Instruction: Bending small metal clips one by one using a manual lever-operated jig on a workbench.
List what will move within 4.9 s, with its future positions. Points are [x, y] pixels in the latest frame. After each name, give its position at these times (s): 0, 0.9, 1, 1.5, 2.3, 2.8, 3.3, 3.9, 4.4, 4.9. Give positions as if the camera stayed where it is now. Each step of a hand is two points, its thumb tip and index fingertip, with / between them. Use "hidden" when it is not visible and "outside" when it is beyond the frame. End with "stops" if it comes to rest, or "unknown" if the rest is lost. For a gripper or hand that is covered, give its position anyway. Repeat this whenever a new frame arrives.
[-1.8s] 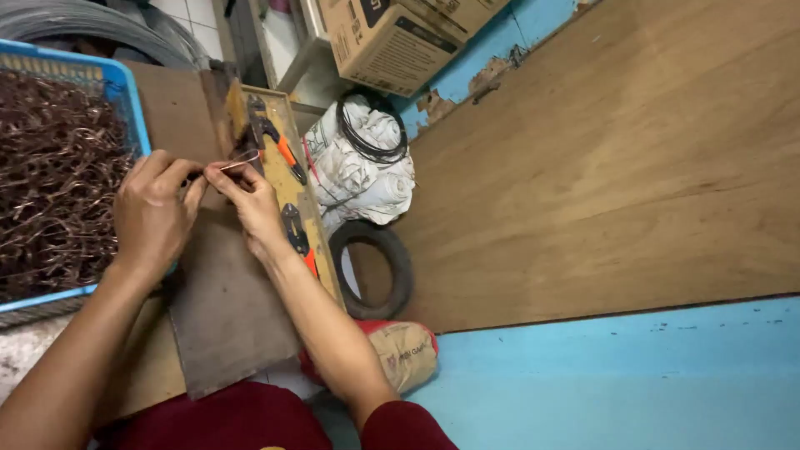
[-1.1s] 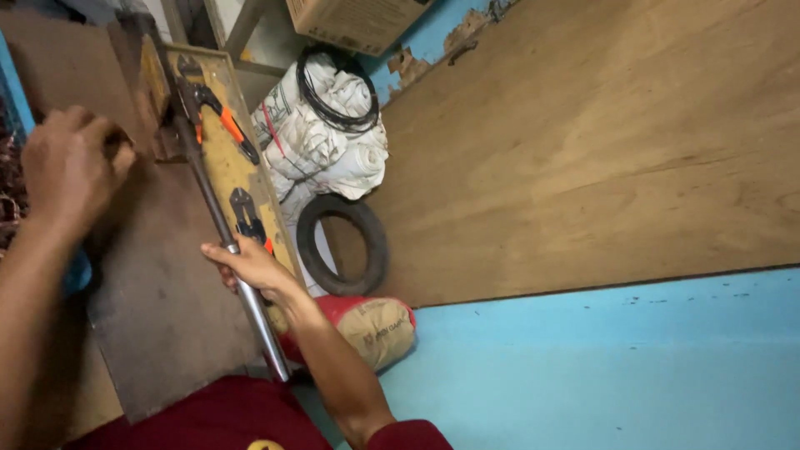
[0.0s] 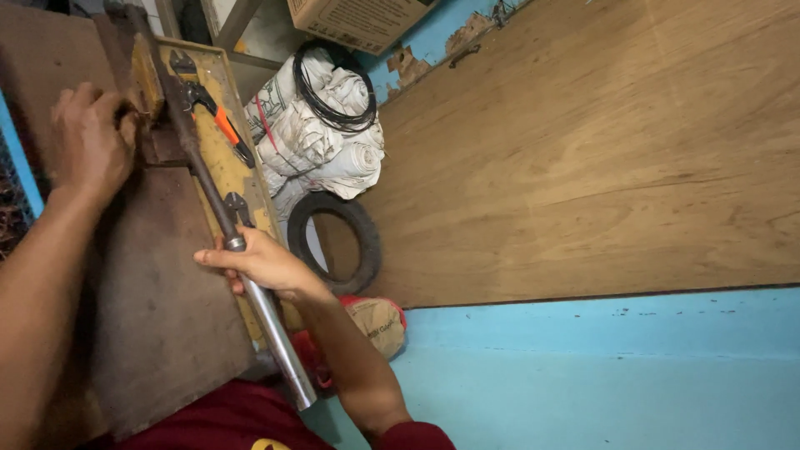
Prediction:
long metal jig lever: [224, 221] [211, 231] [212, 226] [210, 228] [209, 218] [214, 212] [215, 221] [210, 228] [226, 218] [230, 225]
small copper wire clip: [141, 115] [136, 116] [136, 116] [136, 116] hidden hidden hidden [153, 119] [143, 135] [131, 154]
left hand: [131, 118]/[123, 115] [153, 145]/[128, 142] [195, 156]/[212, 186] [220, 190]/[211, 191] [223, 195]/[217, 197] [229, 200]/[223, 206] [204, 178]/[188, 180] [138, 114]/[130, 113] [135, 135]/[135, 102] [117, 165]/[100, 164]
right hand: [197, 256]/[221, 256] [193, 257]/[208, 274] [192, 250]/[207, 264] [194, 274]/[206, 272] [205, 268]/[209, 261] [224, 279]/[220, 271] [210, 264]/[214, 267] [199, 271]/[209, 272] [200, 253]/[234, 256] [207, 259]/[224, 260]

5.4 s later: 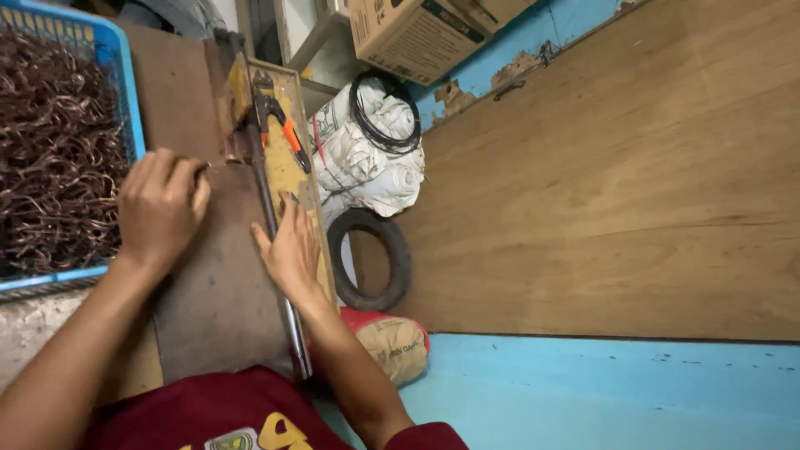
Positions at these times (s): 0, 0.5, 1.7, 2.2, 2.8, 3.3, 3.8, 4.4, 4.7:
long metal jig lever: [269, 215] [269, 215] [269, 215] [269, 215] [269, 215] [269, 215] [271, 221] [290, 205] [288, 204]
small copper wire clip: [222, 162] [147, 176] hidden hidden hidden hidden hidden hidden hidden
small copper wire clip: hidden hidden hidden hidden outside [128, 156] [226, 170] [229, 136] [221, 124]
left hand: [198, 171]/[196, 167] [120, 182]/[116, 186] outside outside outside [89, 166]/[81, 160] [196, 177]/[184, 175] [206, 142]/[201, 136] [207, 126]/[205, 120]
right hand: [255, 225]/[283, 191] [162, 170]/[157, 159] outside outside outside [229, 215]/[267, 190] [251, 235]/[262, 236] [269, 227]/[273, 226] [269, 230]/[273, 229]

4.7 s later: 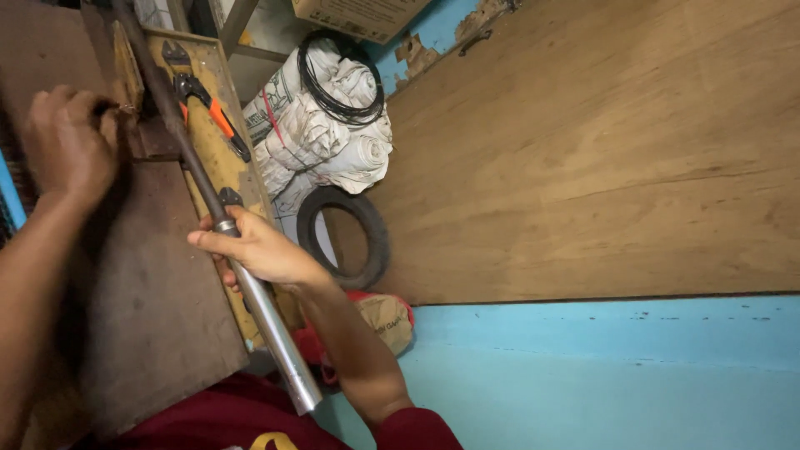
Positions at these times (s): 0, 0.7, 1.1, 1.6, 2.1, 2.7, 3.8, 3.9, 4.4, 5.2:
long metal jig lever: [214, 204] [204, 224] [202, 218] [198, 222] [195, 222] [203, 222] [195, 232] [199, 228] [197, 220] [175, 227]
small copper wire clip: [129, 110] [124, 99] [117, 90] [117, 90] [117, 90] [117, 90] [119, 103] [120, 111] [145, 151] [78, 205]
left hand: [112, 113]/[108, 106] [105, 104]/[111, 95] [217, 161]/[212, 183] [214, 187]/[210, 191] [215, 198]/[207, 200] [222, 209]/[212, 216] [108, 108]/[98, 107] [111, 120]/[102, 118] [128, 155]/[119, 158] [37, 217]/[39, 206]
right hand: [190, 239]/[200, 234] [187, 253]/[193, 251] [188, 248]/[197, 260] [193, 272]/[201, 261] [190, 274]/[196, 258] [203, 268]/[202, 269] [174, 269]/[196, 273] [172, 269]/[198, 271] [170, 264]/[202, 270] [108, 232]/[119, 177]

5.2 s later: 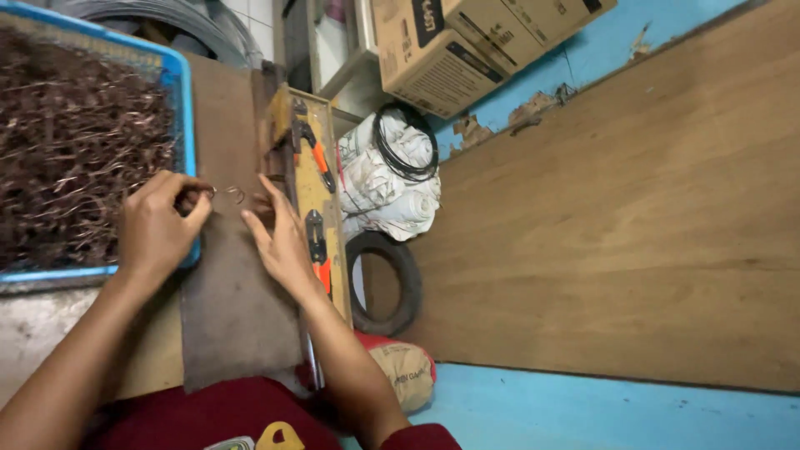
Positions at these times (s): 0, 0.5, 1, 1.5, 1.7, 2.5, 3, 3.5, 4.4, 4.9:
long metal jig lever: [295, 244] [295, 244] [295, 244] [295, 244] [295, 244] [295, 244] [296, 237] [333, 196] [315, 207] [306, 221]
small copper wire clip: hidden hidden hidden hidden hidden [68, 138] [234, 175] [256, 167] [267, 130] [265, 132]
left hand: [200, 196]/[204, 188] [73, 212]/[65, 186] outside outside outside [40, 151]/[36, 144] [222, 181]/[218, 178] [245, 155]/[240, 159] [261, 130]/[258, 125] [250, 135]/[233, 111]
right hand: [245, 214]/[261, 177] [141, 203]/[138, 186] outside outside outside [107, 142]/[97, 133] [290, 224]/[315, 218] [324, 187]/[308, 188] [302, 220]/[290, 214] [292, 228]/[286, 232]

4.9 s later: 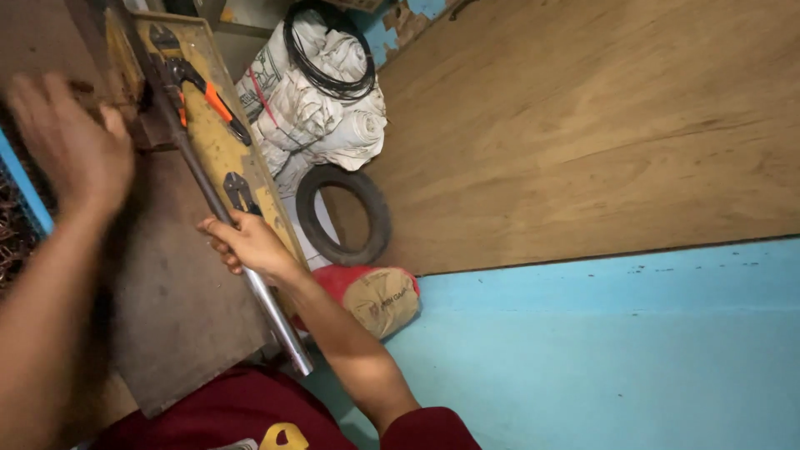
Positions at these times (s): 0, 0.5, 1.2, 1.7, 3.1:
long metal jig lever: [219, 210] [211, 205] [200, 217] [210, 219] [202, 216]
left hand: [101, 110]/[57, 81] [227, 162]/[216, 171] [214, 176]/[208, 178] [221, 180]/[216, 184] [98, 105]/[95, 96]
right hand: [204, 223]/[200, 227] [206, 246]/[215, 252] [197, 253]/[204, 256] [207, 249]/[211, 253] [188, 254]/[210, 260]

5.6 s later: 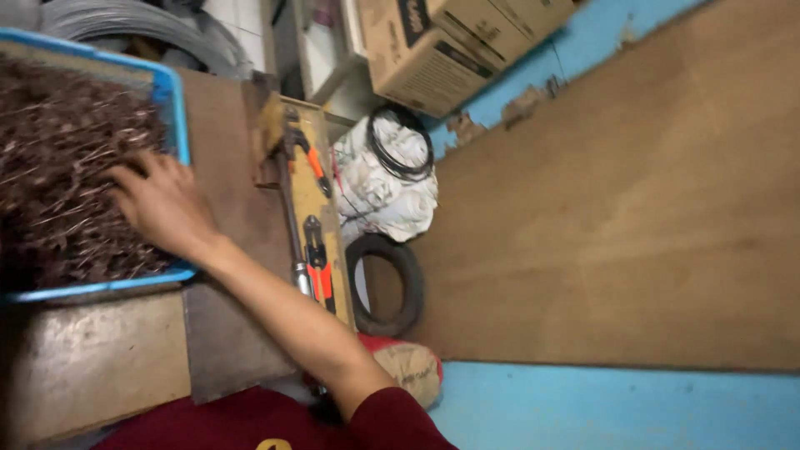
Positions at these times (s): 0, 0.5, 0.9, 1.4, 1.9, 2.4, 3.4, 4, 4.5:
small copper wire clip: hidden hidden hidden hidden hidden hidden outside [64, 122] [240, 144]
right hand: [106, 192]/[101, 169] outside outside outside outside outside outside [69, 134]/[70, 126] [231, 175]/[230, 156]

